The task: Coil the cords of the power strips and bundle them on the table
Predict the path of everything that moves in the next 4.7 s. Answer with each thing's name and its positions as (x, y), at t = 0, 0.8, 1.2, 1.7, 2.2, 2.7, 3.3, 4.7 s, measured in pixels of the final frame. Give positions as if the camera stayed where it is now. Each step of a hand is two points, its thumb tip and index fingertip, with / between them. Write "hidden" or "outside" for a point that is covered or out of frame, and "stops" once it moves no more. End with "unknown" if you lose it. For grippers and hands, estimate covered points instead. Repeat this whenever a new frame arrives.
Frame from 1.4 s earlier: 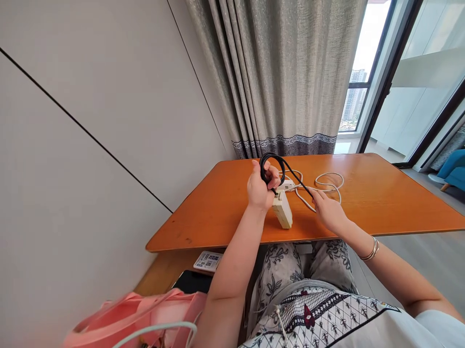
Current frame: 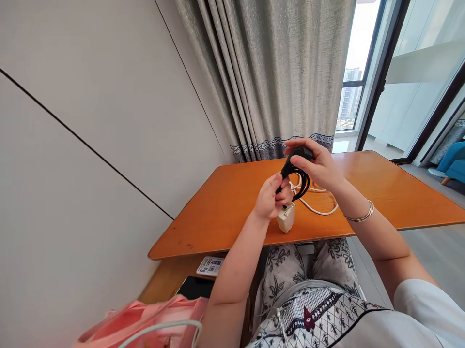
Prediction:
cream and yellow power strip with black cord: (286, 215) (293, 222) (295, 222) (302, 191) (303, 191) (299, 197) (303, 196) (305, 193)
left hand: (282, 165)/(279, 187) (245, 164)/(250, 180) (259, 168)/(262, 185) (273, 174)/(272, 189) (288, 179)/(287, 194) (293, 190)/(303, 191) (290, 185)/(291, 196) (295, 188)/(294, 185)
right hand: (289, 156)/(283, 143) (306, 246)/(295, 216) (304, 253)/(300, 218) (316, 178)/(310, 178) (319, 169)/(311, 175) (301, 189)/(297, 186) (303, 185)/(303, 181) (305, 182)/(309, 179)

